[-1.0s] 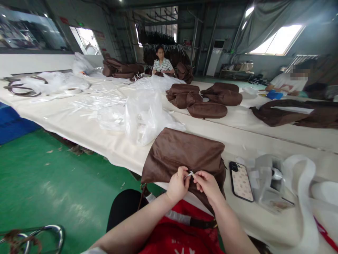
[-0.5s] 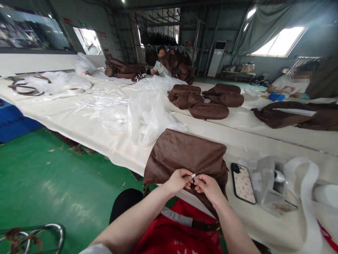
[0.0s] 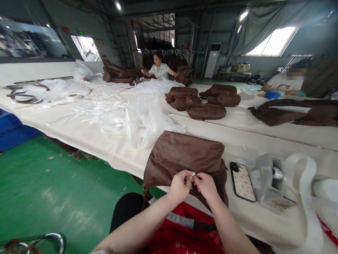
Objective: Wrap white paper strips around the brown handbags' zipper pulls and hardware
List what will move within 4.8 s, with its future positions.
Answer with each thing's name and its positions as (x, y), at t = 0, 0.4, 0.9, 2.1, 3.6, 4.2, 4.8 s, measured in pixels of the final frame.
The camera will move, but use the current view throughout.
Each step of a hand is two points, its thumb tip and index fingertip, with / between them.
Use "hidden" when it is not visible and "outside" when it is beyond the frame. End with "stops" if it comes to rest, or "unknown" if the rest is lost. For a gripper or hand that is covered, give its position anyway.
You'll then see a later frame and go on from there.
white paper strip: (193, 174) (193, 175) (193, 176) (199, 179) hidden hidden hidden
left hand: (191, 178)/(195, 176) (191, 180)/(194, 176) (193, 179)/(194, 186) (197, 171)/(198, 174) (200, 173)/(199, 168) (176, 161)/(173, 147) (177, 162)/(174, 148)
right hand: (192, 177)/(192, 181) (195, 177)/(194, 179) (195, 178)/(196, 183) (198, 179)/(197, 182) (204, 176)/(203, 180) (200, 175)/(195, 174) (199, 173)/(195, 176)

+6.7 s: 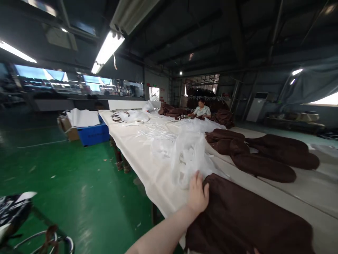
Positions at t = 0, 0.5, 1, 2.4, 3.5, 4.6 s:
brown handbag: (246, 222) (258, 219) (258, 219) (226, 239) (213, 238) (248, 252)
white paper strip: hidden hidden (201, 219) outside outside outside
left hand: (205, 185)/(202, 175) (185, 166)/(185, 161) outside/(196, 239) outside outside outside

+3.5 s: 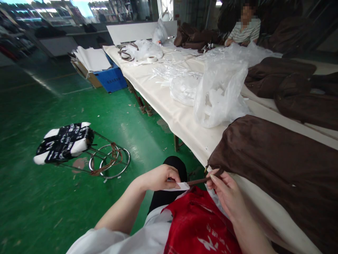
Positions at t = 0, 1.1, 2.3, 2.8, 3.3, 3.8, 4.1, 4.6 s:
brown handbag: (280, 169) (311, 185) outside outside outside (330, 182) (334, 182) outside
white paper strip: (178, 187) (195, 176) (188, 185) (197, 187) (194, 184) (210, 171) (212, 171) (182, 197)
left hand: (182, 189)/(183, 190) (201, 174)/(197, 176) (211, 172)/(204, 174) (212, 172)/(201, 177) (207, 169)/(206, 172) (206, 179)/(210, 174) (208, 178)/(212, 171) (208, 175)/(207, 182)
right hand: (212, 175)/(211, 176) (207, 174)/(206, 182) (213, 172)/(211, 175) (213, 174)/(210, 175) (214, 174)/(209, 177) stops

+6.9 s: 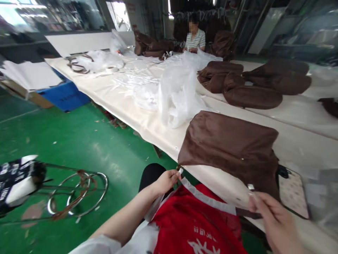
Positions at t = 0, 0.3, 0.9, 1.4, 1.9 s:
white paper strip: (156, 205) (178, 176) (175, 178) (177, 181) (150, 197)
small piece of clear tape: (251, 187) (180, 174) hidden hidden hidden
left hand: (182, 171)/(180, 180) (179, 175)/(179, 182) (179, 173)/(179, 181) (181, 178)/(182, 188) (179, 186)/(181, 185)
right hand: (235, 195)/(234, 198) (179, 176)/(181, 182) (181, 177)/(181, 182) (180, 176)/(182, 182) (181, 173)/(185, 188)

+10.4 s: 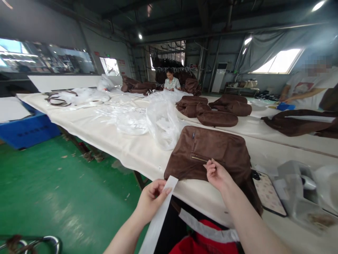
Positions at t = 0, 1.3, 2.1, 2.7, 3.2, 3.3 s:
brown handbag: (211, 159) (208, 164) stops
white paper strip: (161, 213) (171, 198) (171, 209) (173, 208) (183, 196) (184, 198)
left hand: (169, 190)/(167, 190) (174, 198)/(171, 200) (172, 210)/(174, 213) (177, 206)/(176, 208) (187, 195)/(184, 201) (190, 194)/(185, 202)
right hand: (210, 161)/(208, 160) (196, 180)/(195, 178) (195, 191)/(197, 189) (194, 197)/(194, 194) (204, 189)/(207, 190) (206, 186)/(208, 184)

